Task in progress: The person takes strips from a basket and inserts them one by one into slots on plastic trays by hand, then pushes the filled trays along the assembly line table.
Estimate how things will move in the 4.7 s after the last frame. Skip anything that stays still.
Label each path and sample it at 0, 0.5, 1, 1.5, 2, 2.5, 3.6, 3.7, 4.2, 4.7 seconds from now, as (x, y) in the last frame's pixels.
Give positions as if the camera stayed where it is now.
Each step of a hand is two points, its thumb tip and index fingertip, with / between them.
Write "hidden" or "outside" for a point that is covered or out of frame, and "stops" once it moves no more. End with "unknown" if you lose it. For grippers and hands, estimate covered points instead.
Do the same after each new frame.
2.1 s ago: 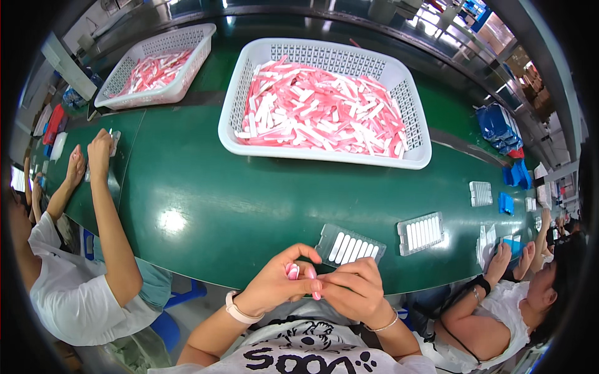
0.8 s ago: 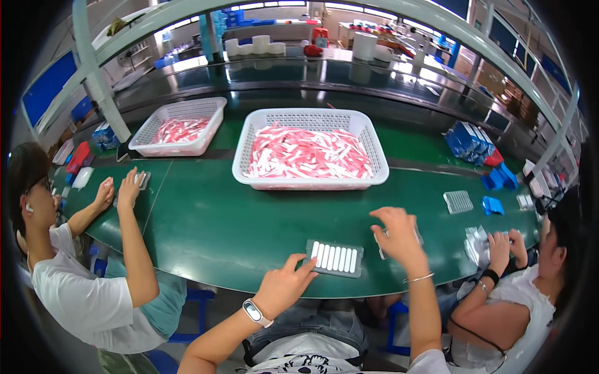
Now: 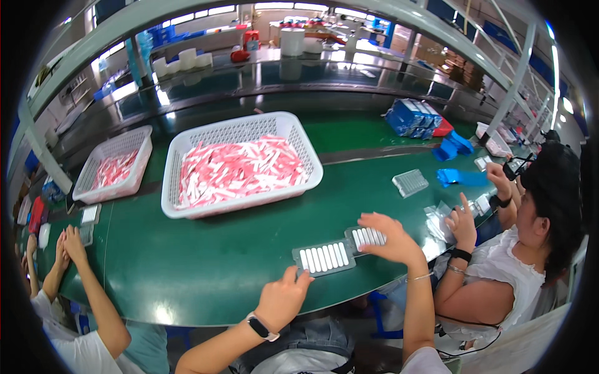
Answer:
clear plastic slotted tray: (324, 258) (361, 239) stops
clear plastic slotted tray: (367, 237) (403, 218) stops
clear plastic slotted tray: (410, 182) (409, 183) (285, 271) stops
bunch of pink and white strips: hidden hidden (242, 303) (273, 318) (275, 295) (286, 291) (278, 286) (274, 288) (276, 294) (278, 293)
pink and white strip: hidden hidden hidden hidden hidden hidden (296, 278) (306, 271) stops
left hand: (312, 284)/(305, 278) (289, 255)/(301, 267) (220, 270)/(232, 294) (257, 278)/(272, 309) (249, 273)/(293, 291) (264, 271)/(299, 278) (278, 285)/(291, 287) (276, 287)/(289, 287) (279, 295)/(286, 295) (281, 294)/(287, 294)
right hand: (363, 244)/(362, 218) (416, 196)/(411, 172) (305, 288)/(287, 254) (279, 344)/(255, 289) (279, 323)/(273, 282) (288, 287)/(284, 280) (311, 272)/(309, 268) (316, 267)/(316, 262) (313, 261)/(318, 258) (306, 265)/(313, 255)

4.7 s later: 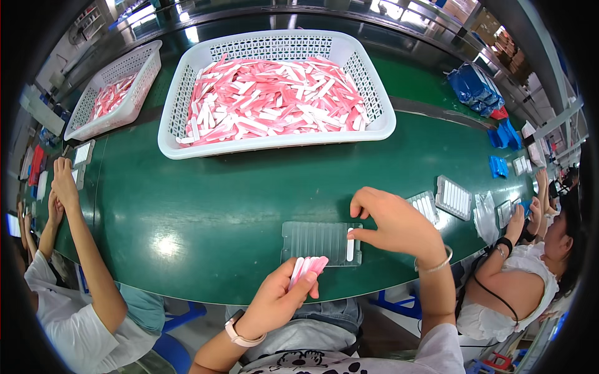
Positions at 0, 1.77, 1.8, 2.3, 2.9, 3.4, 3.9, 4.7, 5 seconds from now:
bunch of pink and white strips: (307, 270) (298, 273) (298, 273) (297, 282) (295, 274) (290, 273) hidden hidden hidden
pink and white strip: hidden (338, 248) (338, 247) (338, 249) (338, 252) (338, 252) (346, 250) (337, 268) (356, 255)
pink and white strip: hidden hidden hidden (309, 274) (323, 246) stops
left hand: (312, 273)/(317, 271) (306, 277)/(316, 274) (304, 277)/(315, 273) (308, 281)/(309, 283) (299, 276)/(308, 273) (302, 276)/(304, 272) (317, 285)/(328, 257) (306, 283)/(323, 253) (301, 286)/(323, 257)
right hand: (348, 237)/(358, 225) (345, 249)/(351, 243) (343, 242)/(349, 235) (323, 278)/(315, 265) (328, 240)/(327, 229) (327, 246)/(325, 218) (336, 246)/(331, 207) (347, 276)/(343, 268) (368, 259)/(366, 254)

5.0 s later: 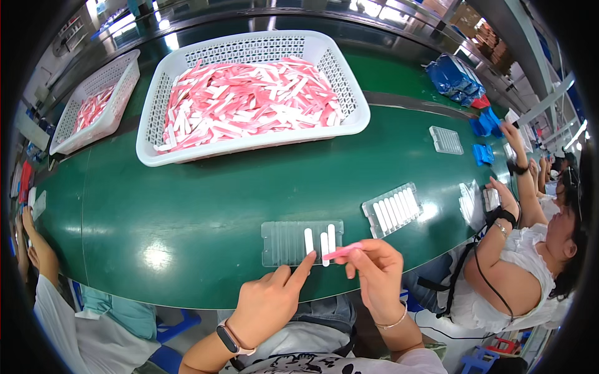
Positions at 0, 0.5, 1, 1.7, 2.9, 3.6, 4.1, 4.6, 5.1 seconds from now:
bunch of pink and white strips: hidden hidden hidden (277, 283) (271, 275) (258, 273) (255, 272) (258, 277) (245, 282)
pink and white strip: (342, 252) (337, 246) (318, 244) stops
pink and white strip: hidden hidden hidden hidden (294, 277) (304, 241) (299, 237) (294, 232) (294, 232)
pink and white strip: hidden hidden hidden hidden hidden hidden (279, 264) (295, 238) (287, 239)
left hand: (289, 287)/(309, 256) (291, 284)/(310, 253) (290, 284)/(307, 256) (279, 277)/(292, 281) (276, 277)/(287, 270) (262, 276)/(267, 265) (264, 275)/(269, 269) (270, 276)/(267, 271) (270, 281)/(265, 288)
right hand: (355, 255)/(352, 250) (347, 249)/(347, 244) (325, 265)/(324, 255) (330, 263)/(333, 242) (306, 280)/(303, 270) (305, 232)/(315, 221) (301, 259)/(299, 251) (296, 231)/(301, 215) (289, 277)/(278, 264)

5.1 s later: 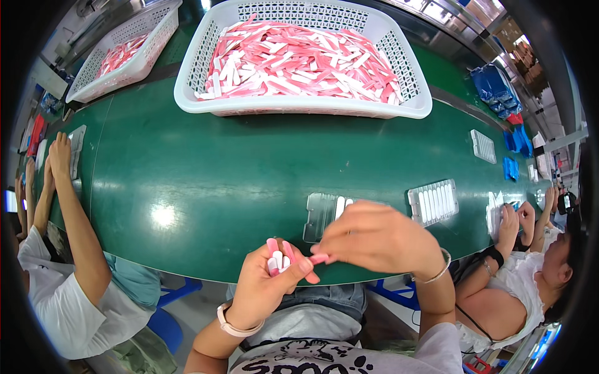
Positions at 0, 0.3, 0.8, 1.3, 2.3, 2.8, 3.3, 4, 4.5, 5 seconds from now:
clear plastic slotted tray: (433, 203) (433, 203) (433, 203) (433, 203) (433, 203) (433, 203) (433, 203) (436, 205) (461, 189) (461, 189)
clear plastic slotted tray: (344, 218) (344, 218) (344, 218) (344, 218) (344, 218) (344, 218) (347, 222) (417, 189) stops
bunch of pink and white strips: (280, 258) (287, 263) (296, 260) (306, 267) (310, 265) (313, 252) (315, 256) (283, 262) (344, 223) (306, 227)
pink and white strip: (318, 259) (327, 277) (331, 217) (334, 212) (334, 212) (334, 212) (334, 219) (408, 189) stops
pink and white strip: hidden hidden hidden (317, 258) (322, 217) (322, 214) (403, 188) stops
left hand: (309, 259)/(300, 267) (311, 266)/(309, 271) (307, 256)/(314, 258) (321, 267)/(327, 267) (300, 265)/(317, 239) (304, 256)/(320, 221) (301, 261)/(321, 229) (285, 261)/(289, 231) (352, 230)/(352, 203) (313, 230)/(317, 233)
right hand: (333, 257)/(325, 242) (335, 275)/(332, 268) (338, 211)/(346, 201) (328, 252)/(314, 244) (323, 211)/(333, 199) (336, 252)/(344, 223) (336, 259)/(350, 230) (416, 235)/(428, 191) (445, 187)/(450, 152) (474, 166)/(484, 140)

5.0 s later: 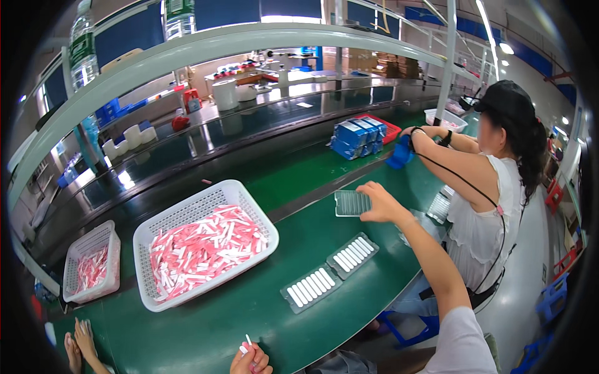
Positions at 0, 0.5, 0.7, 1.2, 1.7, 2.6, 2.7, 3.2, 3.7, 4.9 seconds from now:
clear plastic slotted tray: (354, 203) (290, 344) (265, 333) (265, 333) (278, 338) (282, 343) stops
bunch of pink and white strips: (247, 348) (259, 363) (277, 364) (267, 358) (263, 366) outside (264, 367) (272, 371) (288, 367) (269, 366)
pink and white strip: hidden hidden (285, 352) (305, 362) (309, 317) (300, 332) (302, 333) (291, 337) stops
left hand: (253, 348)/(256, 348) (261, 362)/(266, 353) (284, 360)/(290, 353) (268, 354)/(277, 347) (263, 368)/(258, 347) (253, 366)/outside (263, 366)/outside (278, 367)/(283, 368) (276, 363)/(292, 357) (263, 365)/(270, 360)
right hand: (365, 221)/(359, 196) (314, 355)/(290, 328) (295, 355)/(285, 339) (319, 372)/(310, 373) (314, 318)/(304, 313) (305, 334)/(286, 315) (307, 335)/(289, 315) (289, 369)/(280, 359) (306, 359)/(294, 356) (307, 326)/(306, 320)

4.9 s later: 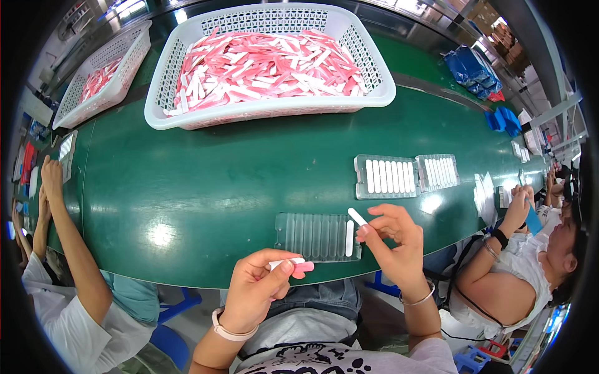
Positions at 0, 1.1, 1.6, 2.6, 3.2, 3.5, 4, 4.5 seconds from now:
bunch of pink and white strips: (292, 266) (291, 264) (297, 265) (282, 285) (301, 288) (298, 292) (289, 283) (280, 273)
pink and white strip: (358, 219) (340, 237) stops
pink and white strip: hidden (307, 263) (334, 244) (330, 236) stops
pink and white strip: hidden hidden hidden hidden (316, 270) (317, 271) (333, 240) (314, 259)
left hand: (286, 262)/(298, 257) (290, 259)/(297, 258) (285, 259)/(301, 263) (279, 252)/(275, 285) (302, 268)/(308, 294) (300, 266)/(309, 295) (291, 271)/(304, 282) (294, 267)/(312, 265)
right hand: (363, 229)/(365, 219) (333, 261)/(345, 241) (348, 230)/(354, 226) (351, 236)/(350, 215) (330, 257)/(324, 254) (329, 264)/(322, 258) (340, 225)/(344, 218) (334, 275)/(331, 274)

